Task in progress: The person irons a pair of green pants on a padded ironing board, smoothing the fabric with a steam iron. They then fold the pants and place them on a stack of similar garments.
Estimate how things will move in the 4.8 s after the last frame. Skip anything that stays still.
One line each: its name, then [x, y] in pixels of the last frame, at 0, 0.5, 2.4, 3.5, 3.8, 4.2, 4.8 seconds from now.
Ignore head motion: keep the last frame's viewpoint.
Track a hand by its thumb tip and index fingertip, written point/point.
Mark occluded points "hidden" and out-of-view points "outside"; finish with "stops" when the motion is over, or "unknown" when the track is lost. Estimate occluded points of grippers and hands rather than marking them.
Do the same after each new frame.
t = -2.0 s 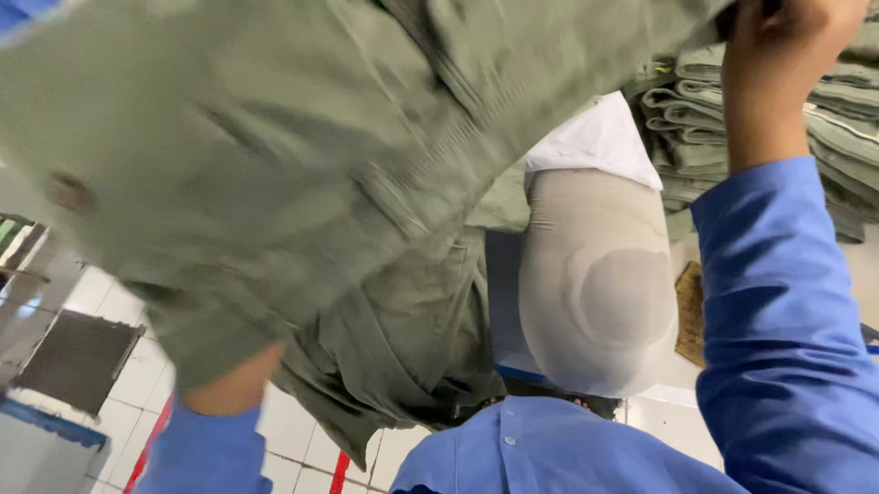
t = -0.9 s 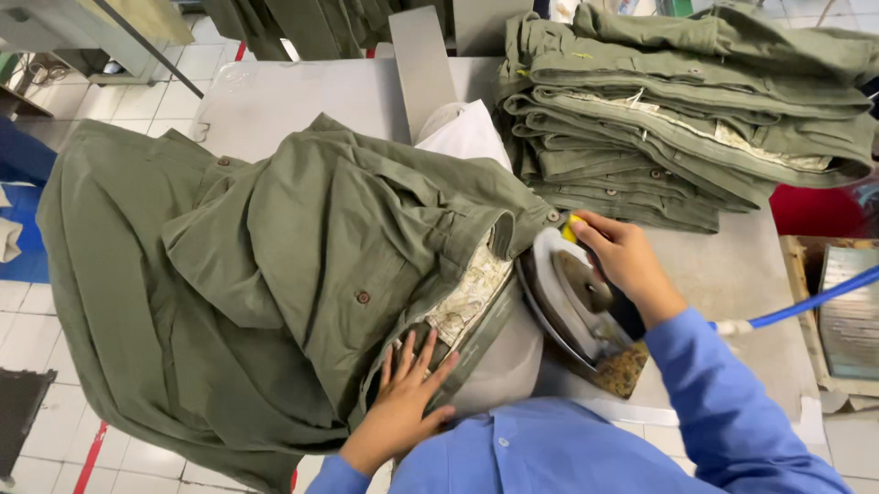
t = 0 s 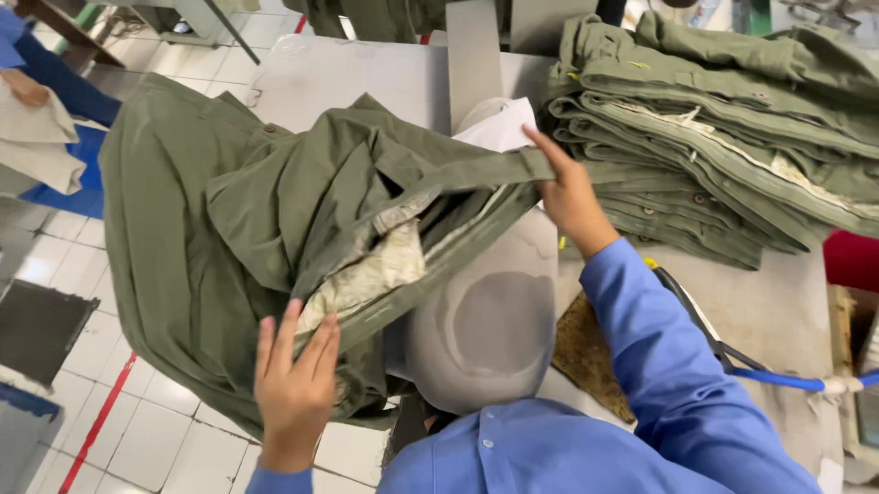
green pants with floral lining: [350, 226] [382, 243] [359, 260] [358, 260] [358, 260] [364, 264] [384, 240]
steam iron with blue hose: [680, 316] [655, 325] [615, 340] [497, 308] [439, 359] [639, 336] [646, 342]
left hand: [344, 350]/[355, 336] [451, 332]/[452, 297] [333, 418]/[315, 433] unknown
right hand: [549, 196]/[521, 146] [652, 288]/[677, 291] [540, 203]/[526, 199] [442, 297]/[437, 284] [388, 397]/[376, 365] [638, 294]/[653, 272] [556, 162]/[545, 142]

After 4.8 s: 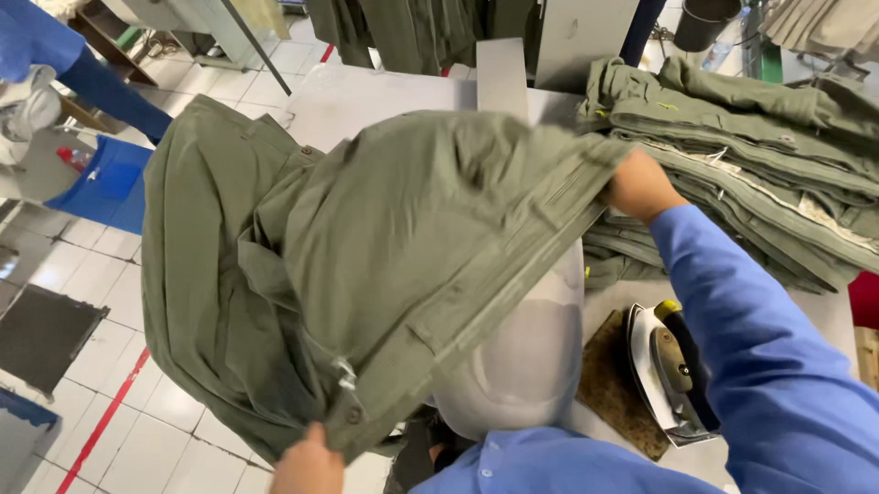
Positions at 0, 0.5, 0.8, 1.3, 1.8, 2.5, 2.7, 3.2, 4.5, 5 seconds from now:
green pants with floral lining: [412, 254] [415, 247] [409, 245] [396, 250] [392, 242] [414, 243] [431, 247] [451, 229] [402, 265] [302, 267]
steam iron with blue hose: [673, 370] [664, 368] [663, 381] [493, 330] [631, 356] [644, 380] [644, 380] [673, 367] [612, 331] [667, 350]
left hand: [330, 462]/[316, 449] [441, 408]/[425, 382] [412, 361]/[385, 371] [333, 373]/[326, 386] [364, 349]/[347, 288] [341, 437]/[326, 411] [371, 442]/[374, 426] [400, 387]/[399, 371] [321, 399]/[311, 385] outside/[22, 311]
right hand: [586, 186]/[576, 166] [656, 313]/[672, 312] [669, 325]/[661, 316] [440, 331]/[451, 308] [641, 319]/[649, 307] [594, 206]/[586, 179] [599, 252]/[592, 235] [678, 319]/[692, 307] [617, 302]/[612, 285] [475, 345]/[459, 354]

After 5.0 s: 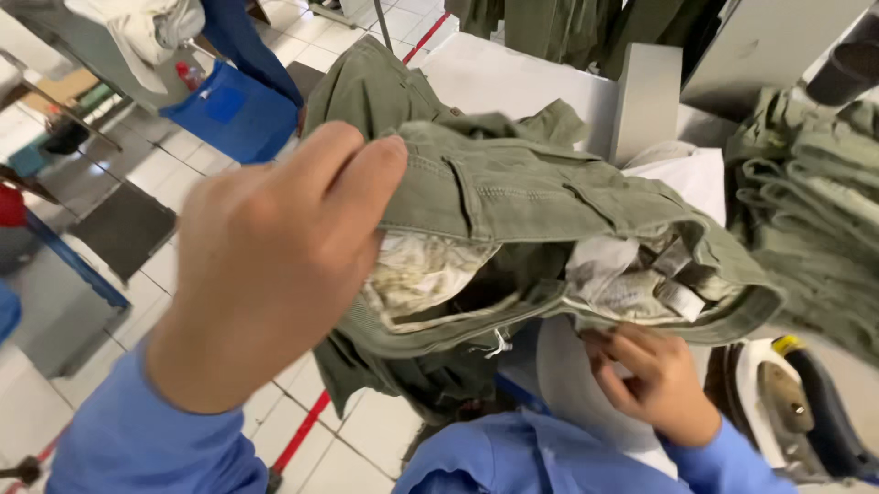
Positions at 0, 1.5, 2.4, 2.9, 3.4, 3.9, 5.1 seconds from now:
green pants with floral lining: [529, 220] [462, 226] [501, 240] [542, 242] [519, 231] [511, 227] [500, 218]
steam iron with blue hose: [790, 412] [790, 412] [790, 412] [790, 412] [790, 412] [798, 437] [696, 354]
left hand: [328, 177]/[365, 190] [451, 241]/[436, 258] [578, 321]/[586, 312] [677, 415]/[660, 405] [635, 292]/[612, 280] [645, 293]/[629, 283] [610, 252]/[604, 250]
right hand: [632, 342]/[611, 347] [480, 308]/[493, 306] [694, 356]/[690, 351] [745, 363]/[699, 364] [718, 338]/[750, 333] [815, 397]/[832, 389] [718, 333]/[729, 324]

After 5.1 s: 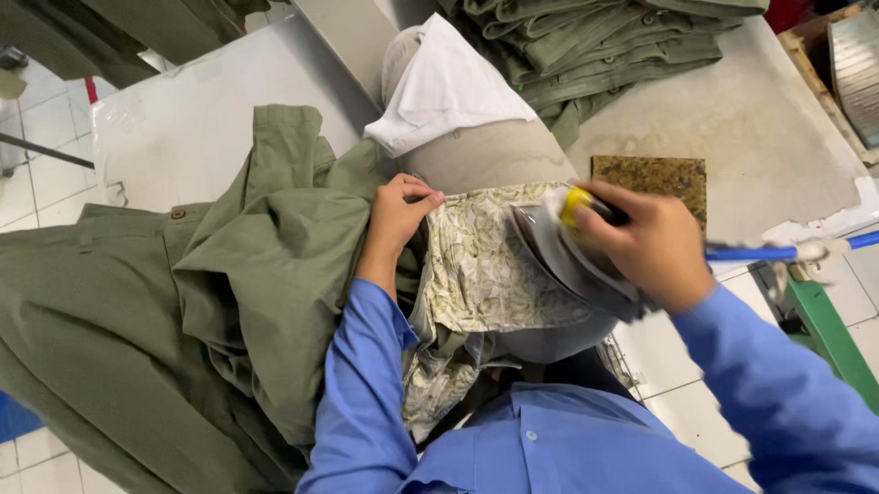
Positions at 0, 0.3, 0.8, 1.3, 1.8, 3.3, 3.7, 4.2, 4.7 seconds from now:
green pants with floral lining: [330, 274] [313, 309] [354, 301] outside [329, 330] [320, 386] [334, 401] [342, 425] outside
steam iron with blue hose: [591, 254] [584, 204] [643, 183] [643, 192] stops
left hand: [445, 204]/[438, 206] [437, 296]/[420, 258] [426, 376]/[411, 369] unknown
right hand: [587, 217]/[585, 194] [567, 132]/[564, 134] [608, 147]/[609, 130] [320, 365]/[447, 338] [431, 377]/[418, 370] [484, 395]/[468, 417] [470, 452]/[465, 438] [412, 384]/[406, 399] [428, 445]/[430, 452]

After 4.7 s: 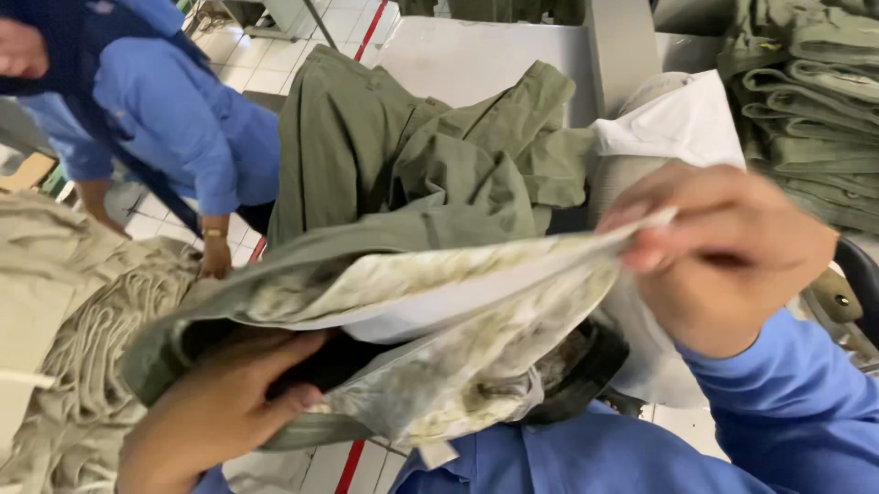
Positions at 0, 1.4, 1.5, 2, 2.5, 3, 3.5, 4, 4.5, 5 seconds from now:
green pants with floral lining: [426, 281] [433, 304] [443, 280] [474, 249] [467, 248] [475, 254] [481, 256] stops
left hand: [309, 377]/[317, 355] [569, 215]/[567, 228] [613, 209]/[611, 217] [627, 203]/[620, 215] [636, 200]/[629, 211] [660, 378]/[654, 312] [629, 347]/[622, 356] [642, 380]/[634, 377] [653, 352]/[620, 268] [672, 345]/[668, 285]
right hand: [632, 250]/[635, 251] [665, 358]/[677, 353] [683, 350]/[697, 349] [721, 350]/[713, 348] [682, 354]/[690, 372] [675, 324]/[662, 337] [685, 361]/[682, 360] [693, 378]/[695, 379] [705, 402]/[697, 395] [733, 382]/[720, 373]

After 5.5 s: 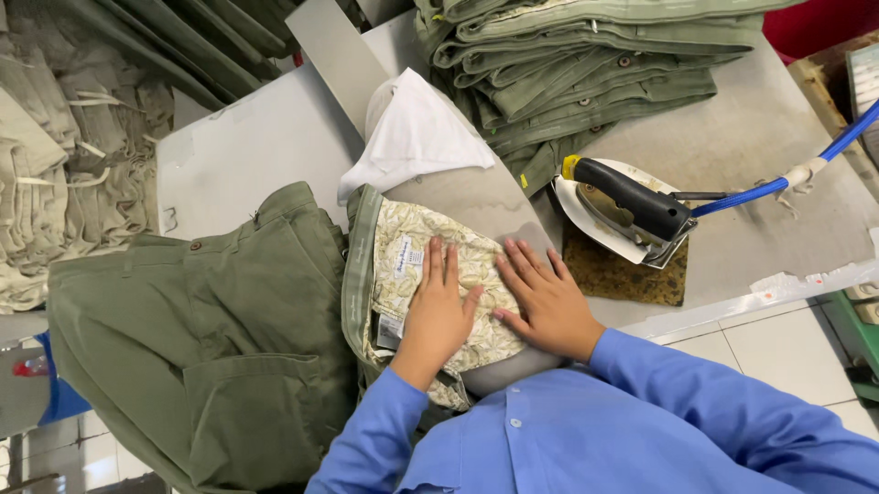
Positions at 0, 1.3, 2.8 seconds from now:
green pants with floral lining: [313, 350] [276, 321] [300, 355]
steam iron with blue hose: [626, 210] [628, 319] [614, 231]
left hand: [483, 288]/[453, 253] [456, 233]/[434, 218] [367, 311]/[352, 301]
right hand: [496, 321]/[499, 265] [589, 261]/[580, 245] [573, 192]/[572, 182]

